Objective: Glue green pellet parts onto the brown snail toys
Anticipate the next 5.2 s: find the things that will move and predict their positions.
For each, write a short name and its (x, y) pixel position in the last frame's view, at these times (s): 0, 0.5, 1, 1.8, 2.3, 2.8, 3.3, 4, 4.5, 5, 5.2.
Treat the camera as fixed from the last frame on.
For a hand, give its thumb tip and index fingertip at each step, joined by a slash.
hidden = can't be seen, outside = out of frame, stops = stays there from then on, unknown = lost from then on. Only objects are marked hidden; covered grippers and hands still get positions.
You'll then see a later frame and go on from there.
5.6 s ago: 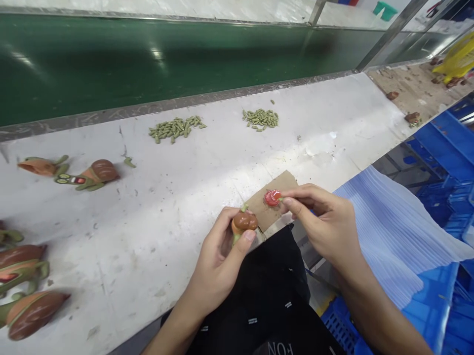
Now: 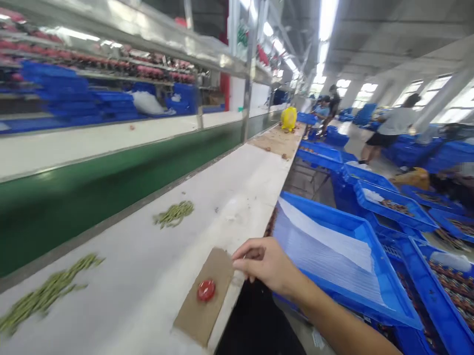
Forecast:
small green pellet part: hidden (220, 289) (216, 285) (212, 294) (202, 326) (203, 329) (186, 333) outside (153, 338) (171, 339) (175, 336)
small green pellet part: hidden hidden hidden hidden hidden hidden hidden (177, 234) (177, 344) (212, 289) (212, 290)
right hand: (224, 270)/(233, 264) (220, 288)/(219, 292) (218, 281)/(216, 287) (214, 290)/(209, 297) (204, 322)/(203, 323) (206, 324)/(200, 330) (196, 277)/(191, 267) (183, 236)/(178, 242) (180, 349)/(174, 347) (215, 287)/(211, 296) (217, 284)/(213, 295)

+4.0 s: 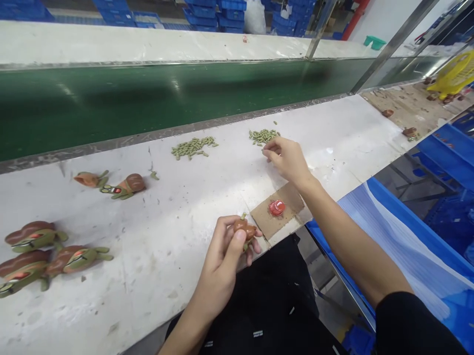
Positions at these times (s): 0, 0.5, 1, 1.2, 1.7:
brown and green snail toy: (244, 232) (244, 221) (256, 227) (257, 228) (260, 229)
small green pellet part: (244, 216) (246, 203) (255, 212) (257, 212) (262, 215)
small green pellet part: (263, 149) (264, 217) (287, 204) (284, 205) (280, 217)
left hand: (244, 225)/(249, 230) (266, 218)/(250, 215) (266, 227)/(265, 231) (270, 230)/(267, 232) (273, 233)/(269, 232)
right hand: (266, 153)/(262, 155) (265, 222)/(262, 217) (290, 204)/(285, 207) (289, 204)/(284, 208) (283, 215)/(280, 216)

